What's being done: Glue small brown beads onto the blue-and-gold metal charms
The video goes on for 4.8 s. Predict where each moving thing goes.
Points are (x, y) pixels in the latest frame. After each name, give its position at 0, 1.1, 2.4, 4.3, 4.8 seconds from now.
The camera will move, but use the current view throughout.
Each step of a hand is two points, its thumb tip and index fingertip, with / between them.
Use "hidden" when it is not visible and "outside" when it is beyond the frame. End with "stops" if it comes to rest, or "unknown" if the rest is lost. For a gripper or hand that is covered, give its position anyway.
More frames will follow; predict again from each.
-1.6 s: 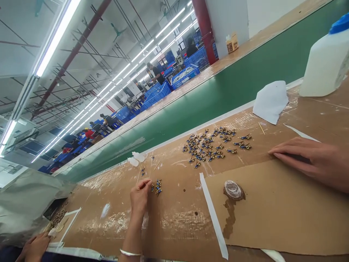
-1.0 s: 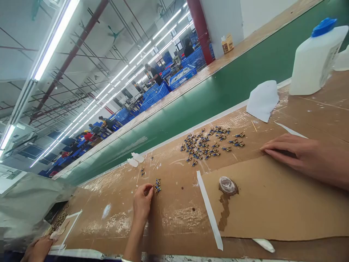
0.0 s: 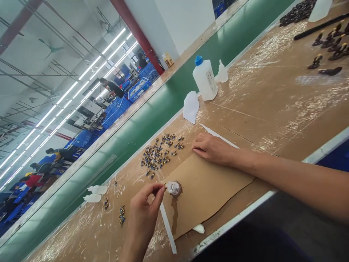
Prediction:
blue-and-gold metal charm: (165, 187) (159, 189) (153, 225) outside outside
small brown bead: (154, 225) (154, 225) (154, 225) outside outside
left hand: (164, 189)/(163, 190) (159, 192)/(156, 193) (152, 224)/(148, 227) unknown
right hand: (195, 148)/(197, 154) (195, 149)/(197, 153) (195, 152)/(195, 156) outside outside

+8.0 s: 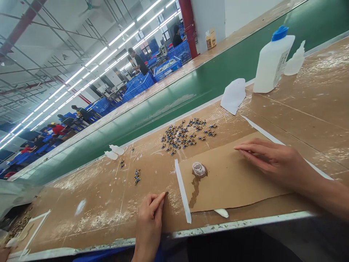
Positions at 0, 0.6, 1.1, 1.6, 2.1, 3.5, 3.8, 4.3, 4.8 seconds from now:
blue-and-gold metal charm: hidden hidden (123, 176) (123, 176) (123, 176) (124, 180) (126, 177) (125, 178) (138, 186)
left hand: (163, 201)/(167, 193) (164, 204)/(168, 195) (166, 205)/(171, 195) (167, 206)/(172, 194) (166, 205)/(169, 194) (125, 177)/(124, 175) (126, 178)/(125, 177) (125, 179)/(126, 177) (134, 187)/(137, 184)

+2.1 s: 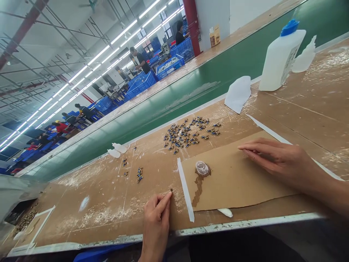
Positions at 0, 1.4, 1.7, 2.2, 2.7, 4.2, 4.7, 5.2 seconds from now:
blue-and-gold metal charm: (126, 174) (126, 177) (129, 174) (128, 175) (141, 183) (216, 158) (222, 157) (193, 163)
left hand: (168, 203)/(172, 192) (128, 174)/(126, 173) (129, 175)/(128, 175) (128, 177)/(129, 175) (137, 185)/(139, 181) (197, 163)/(200, 159) (203, 162)/(205, 160) (181, 170)/(179, 166)
right hand: (248, 153)/(240, 149) (252, 153)/(241, 148) (252, 153)/(241, 149) (251, 153)/(241, 148) (250, 152)/(241, 149) (252, 150)/(241, 150) (255, 150)/(241, 150) (257, 151)/(243, 150)

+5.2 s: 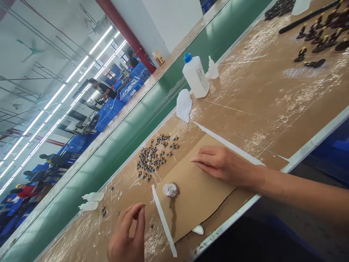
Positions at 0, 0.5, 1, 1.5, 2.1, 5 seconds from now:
blue-and-gold metal charm: (145, 205) (147, 232) (149, 231) (149, 231) (150, 229) outside
small brown bead: (152, 226) (152, 226) (152, 226) (152, 226) (151, 230) outside
left hand: (146, 210)/(145, 204) (146, 236)/(144, 233) (148, 236)/(145, 232) (148, 236)/(145, 232) (150, 233)/(149, 230) unknown
right hand: (196, 164)/(190, 166) (196, 167)/(190, 167) (196, 167)/(189, 168) (196, 167)/(190, 168) (196, 167)/(190, 167) outside

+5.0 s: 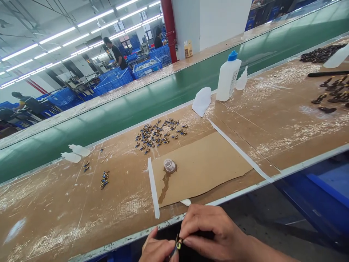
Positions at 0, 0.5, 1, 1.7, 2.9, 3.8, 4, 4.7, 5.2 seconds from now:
blue-and-gold metal charm: (178, 245) (181, 248) (136, 168) hidden hidden hidden hidden hidden hidden
small brown bead: (180, 241) (181, 243) (138, 167) hidden hidden hidden hidden hidden hidden
handful of small brown beads: hidden hidden hidden hidden hidden outside outside (130, 189) (130, 189)
right hand: (185, 240)/(180, 243) (186, 241)/(182, 245) (200, 171)/(191, 168) (200, 162)/(194, 157) unknown

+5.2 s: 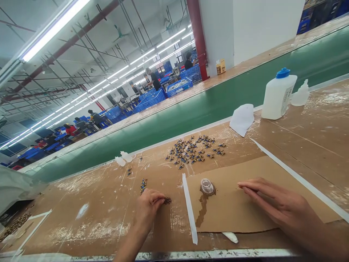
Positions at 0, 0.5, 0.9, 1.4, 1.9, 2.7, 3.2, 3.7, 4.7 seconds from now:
left hand: (163, 198)/(166, 199) (173, 203)/(177, 206) (164, 204)/(169, 198) (165, 210)/(168, 210) (167, 211)/(170, 213) (162, 216)/(166, 213) (155, 213)/(160, 209) (138, 183)/(140, 183) (145, 178)/(147, 178)

